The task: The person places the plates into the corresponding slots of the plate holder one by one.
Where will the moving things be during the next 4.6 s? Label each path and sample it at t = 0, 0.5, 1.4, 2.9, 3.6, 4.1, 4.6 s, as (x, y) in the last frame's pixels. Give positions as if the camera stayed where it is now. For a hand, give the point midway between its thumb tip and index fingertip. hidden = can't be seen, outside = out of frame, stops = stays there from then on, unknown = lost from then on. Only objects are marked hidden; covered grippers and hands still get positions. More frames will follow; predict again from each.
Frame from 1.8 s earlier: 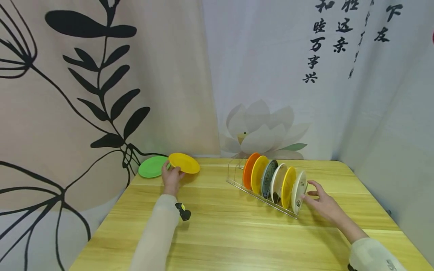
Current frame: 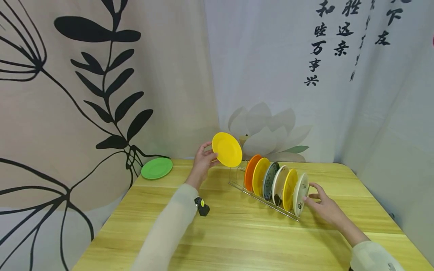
yellow plate: (227, 150) (236, 154) (242, 165) stops
left hand: (212, 148) (222, 151) (228, 158) (174, 164) (148, 173) (144, 175) (143, 173)

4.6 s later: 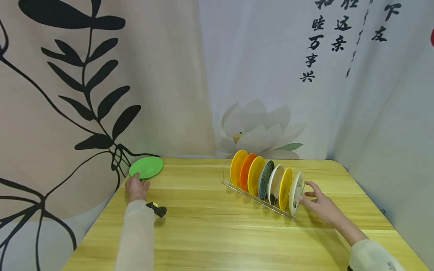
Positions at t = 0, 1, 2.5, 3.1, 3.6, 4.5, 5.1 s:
green plate: (146, 167) (145, 167) (147, 173) (152, 172) (163, 165) (186, 155) (208, 150)
left hand: (131, 174) (132, 173) (133, 182) (137, 176) (146, 169) (168, 158) (191, 152)

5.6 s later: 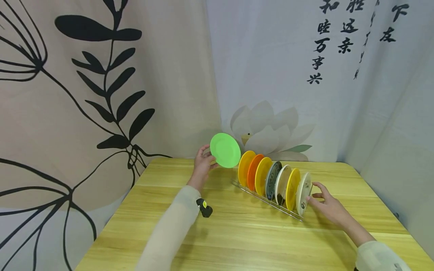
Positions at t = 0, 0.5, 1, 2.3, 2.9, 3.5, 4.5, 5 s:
yellow plate: (244, 166) (244, 166) (244, 166) (244, 166) (243, 161) (242, 157) (248, 149) (250, 148)
green plate: (225, 150) (231, 153) (237, 161) (237, 161) (236, 157) (236, 154) (246, 144) (249, 142)
wire rack with plates: (271, 187) (271, 187) (271, 187) (270, 187) (268, 187) (265, 187) (258, 186) (254, 185)
left hand: (209, 152) (216, 154) (221, 157) (232, 167) (234, 168) unknown
right hand: (305, 190) (305, 190) (305, 190) (305, 190) (301, 195) (294, 204) (274, 214) (265, 215)

